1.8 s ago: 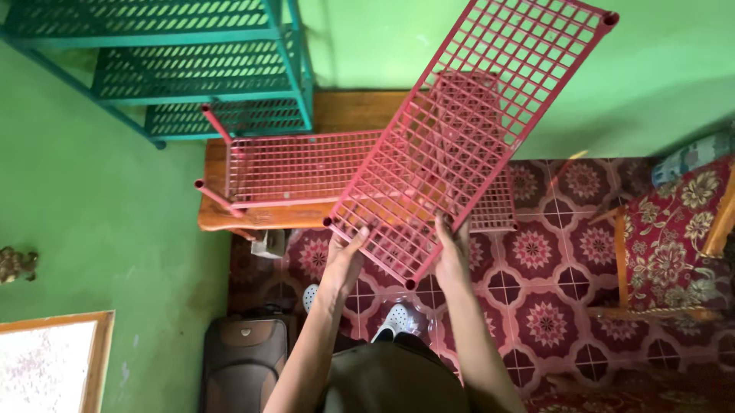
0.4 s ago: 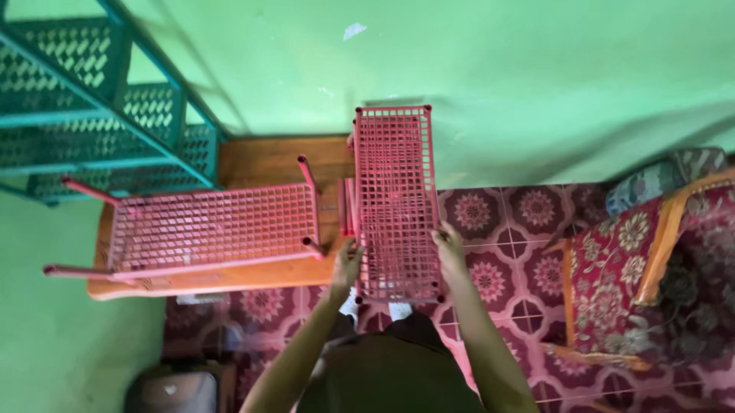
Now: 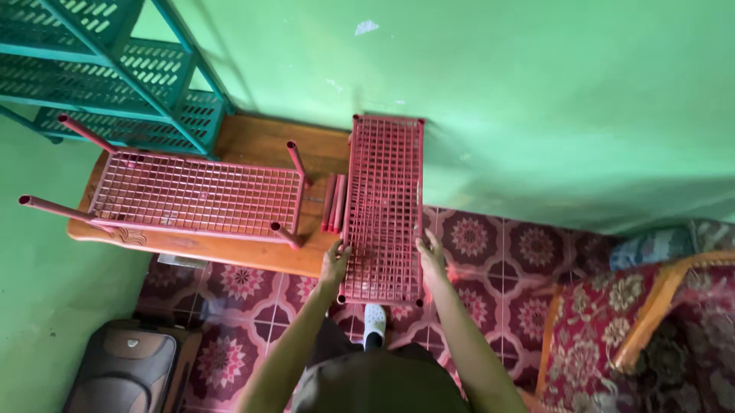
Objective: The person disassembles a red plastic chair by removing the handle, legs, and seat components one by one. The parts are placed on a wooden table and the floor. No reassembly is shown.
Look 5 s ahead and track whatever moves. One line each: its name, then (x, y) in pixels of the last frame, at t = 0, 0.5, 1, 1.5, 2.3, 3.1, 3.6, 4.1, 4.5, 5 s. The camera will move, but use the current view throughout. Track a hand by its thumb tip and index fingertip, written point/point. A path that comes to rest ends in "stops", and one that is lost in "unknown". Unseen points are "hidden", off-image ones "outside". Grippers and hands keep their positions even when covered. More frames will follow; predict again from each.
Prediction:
red plastic tube: (286, 235) (286, 235) (286, 235) (286, 235) (286, 235) (286, 235) (281, 229) (274, 228) (277, 232) (275, 209)
left hand: (351, 244)/(346, 235) (349, 238)/(341, 227) (352, 239)/(343, 228) (341, 243)/(339, 242) (252, 266)/(261, 274) (282, 241)/(275, 218) (283, 235)/(280, 220) (283, 235)/(280, 227) (286, 240)/(284, 232) (289, 248)/(287, 232)
right hand: (414, 233)/(421, 221) (410, 240)/(415, 225) (407, 241)/(416, 223) (413, 231)/(414, 233) (295, 254)/(305, 248) (261, 229)/(263, 225) (253, 220)/(259, 230) (244, 230)/(255, 235) (249, 240)/(264, 242) (253, 187)/(265, 202)

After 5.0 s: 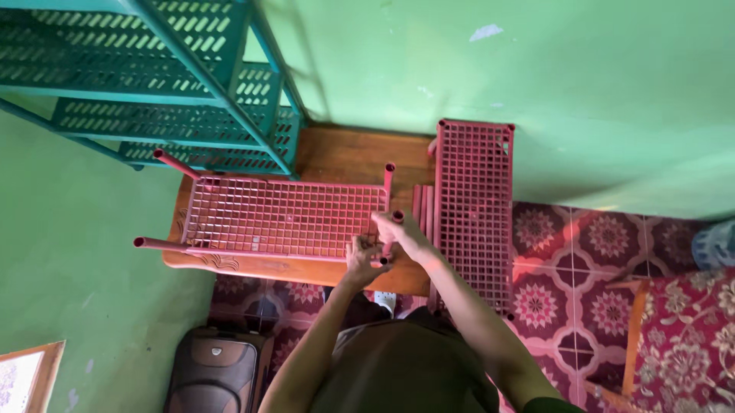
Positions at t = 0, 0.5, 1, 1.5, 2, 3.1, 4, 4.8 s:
red plastic tube: (392, 235) (414, 225) (413, 208) (429, 215) (422, 212) hidden hidden hidden
left hand: (393, 270)/(387, 253) (413, 252)/(415, 245) (414, 229)/(405, 228) (424, 237)/(410, 230) (405, 223)/(401, 220) (405, 166)/(393, 181) (406, 161)/(389, 173) (381, 172)/(383, 173)
right hand: (376, 215)/(389, 230) (410, 200)/(411, 196) (426, 226)/(430, 211) (438, 233)/(435, 224) (418, 223)/(416, 221) (383, 194)/(388, 184) (379, 193)/(384, 180) (395, 213)/(382, 222)

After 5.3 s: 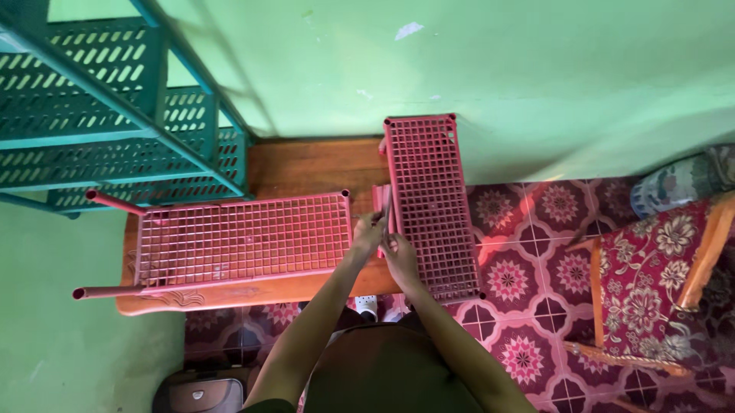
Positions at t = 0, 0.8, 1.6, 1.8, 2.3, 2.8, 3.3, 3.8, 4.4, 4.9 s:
red plastic tube: (107, 293) (107, 293) (107, 293) (107, 293) (107, 293) (107, 293) (104, 260) (126, 260) (141, 247) (222, 232)
left hand: (385, 218)/(386, 214) (393, 232)/(386, 221) (330, 243)/(335, 252) (293, 265)/(299, 283) (177, 338)/(188, 340) (147, 295)/(118, 288) (142, 266)/(145, 267) (146, 262)/(148, 257) (150, 284)/(130, 256) (206, 255)/(219, 255)
right hand: (380, 241)/(384, 241) (391, 233)/(398, 230) (349, 243)/(358, 249) (309, 266)/(321, 275) (211, 322)/(228, 326) (135, 284)/(155, 284) (80, 267)/(99, 271) (98, 258)/(108, 265) (129, 217)/(137, 223) (221, 223)/(227, 215)

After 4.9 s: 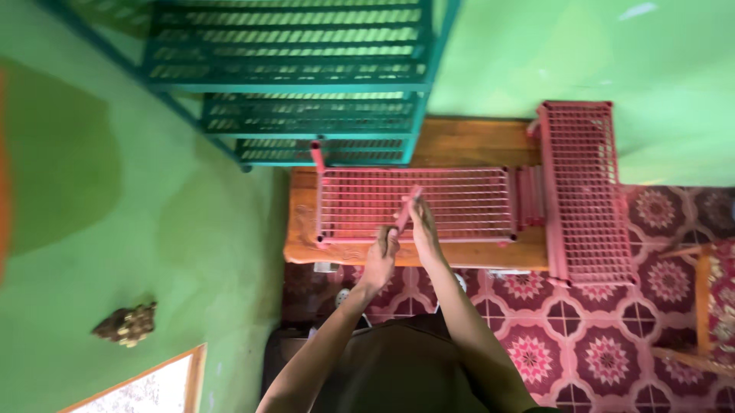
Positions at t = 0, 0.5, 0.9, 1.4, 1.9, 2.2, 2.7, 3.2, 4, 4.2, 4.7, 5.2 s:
red grid shelf with short feet: (416, 204) (416, 204) (416, 204) (416, 204) (416, 204) (416, 204) (416, 204) (416, 204) (411, 191) (410, 188) (402, 206) (402, 206)
red plastic tube: (407, 212) (504, 217) (530, 209) (532, 195) (532, 190) hidden hidden hidden hidden hidden hidden hidden
red plastic tube: (318, 157) (318, 157) (318, 157) (318, 157) (318, 157) (318, 157) (318, 157) (318, 157) (310, 147) (308, 143) (310, 160) (402, 176)
left hand: (392, 233)/(395, 234) (500, 230)/(497, 228) (534, 227)/(522, 215) (531, 207)/(526, 210) (534, 205)/(526, 200) (510, 202)/(504, 211) (397, 200)/(393, 204) (326, 162)/(308, 157) (322, 138)/(318, 141) (327, 138)/(325, 145) (318, 151)/(320, 150) (396, 162)/(399, 167)
right hand: (411, 204)/(407, 197) (502, 214)/(505, 203) (532, 221)/(530, 210) (528, 216)/(531, 205) (530, 209)/(531, 205) (516, 205)/(522, 211) (420, 195)/(427, 199) (347, 187)/(347, 182) (328, 201)/(329, 181) (327, 201)/(328, 179) (341, 187)/(336, 170) (412, 189)/(406, 195)

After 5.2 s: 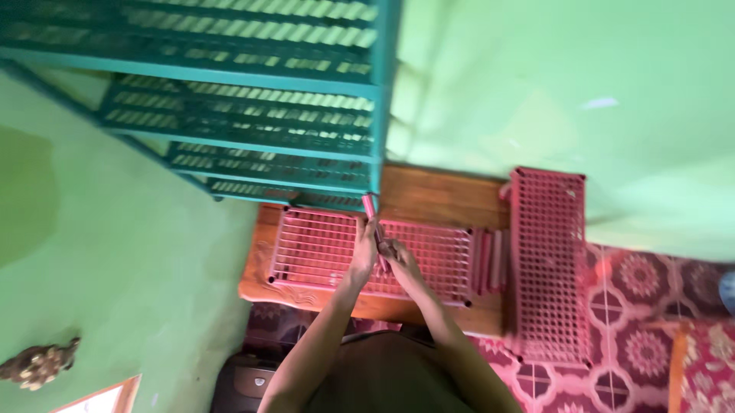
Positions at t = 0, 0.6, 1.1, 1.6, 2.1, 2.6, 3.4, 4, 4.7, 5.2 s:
red plastic tube: (376, 232) (472, 262) (505, 266) (504, 267) (507, 268) hidden hidden hidden hidden hidden
short red plastic foot: hidden hidden hidden hidden hidden hidden hidden (462, 300) (482, 313) (490, 311)
left hand: (372, 216)/(374, 220) (467, 268)/(461, 257) (506, 281)/(492, 270) (512, 280)/(504, 272) (490, 282)/(490, 276) (382, 295)/(357, 292) (441, 304)/(449, 297) (454, 293)/(467, 300) (465, 312)/(451, 298) (497, 312)/(494, 305)
right hand: (385, 246)/(379, 249) (464, 290)/(469, 285) (494, 291)/(499, 290) (504, 293)/(509, 291) (496, 291)/(497, 287) (469, 287)/(467, 278) (455, 311)/(463, 292) (465, 313)/(473, 307) (493, 323)/(497, 313) (506, 325)/(505, 311)

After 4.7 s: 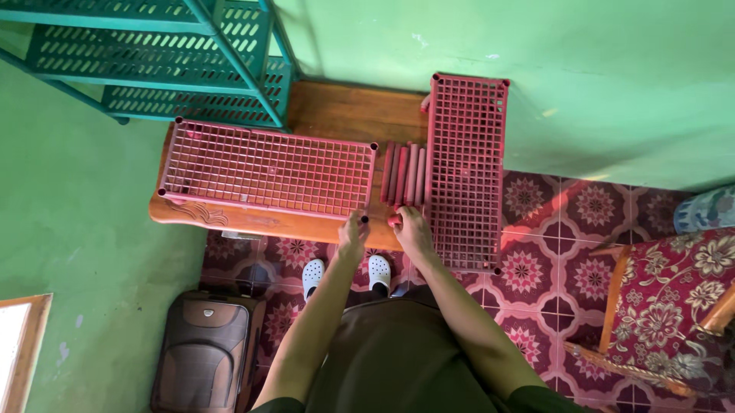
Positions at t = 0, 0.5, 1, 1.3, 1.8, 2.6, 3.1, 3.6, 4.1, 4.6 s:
red grid shelf with short feet: (270, 170) (270, 168) (270, 168) (270, 168) (273, 162) (256, 139) (252, 132) (262, 121) (257, 113) (237, 94)
short red plastic foot: (394, 220) (403, 219) (411, 209) (416, 203) stops
short red plastic foot: hidden hidden hidden hidden (152, 169) (152, 169) (152, 169) (152, 169) (152, 169) (128, 85)
left hand: (366, 213)/(356, 202) (402, 214)/(402, 210) (378, 212)/(382, 214) (312, 208)/(314, 214) (253, 189)/(265, 187) (216, 163)/(223, 158) (197, 134)/(200, 134) (217, 105)/(221, 99) (214, 113)/(220, 110) (153, 78)/(133, 76)
right hand: (395, 223)/(397, 212) (408, 225)/(407, 212) (393, 218)/(403, 198) (352, 209)/(356, 193) (316, 207)/(312, 181) (271, 167)/(256, 148) (264, 132)/(255, 121) (269, 103)/(266, 87) (261, 89)/(258, 64) (169, 97)/(160, 73)

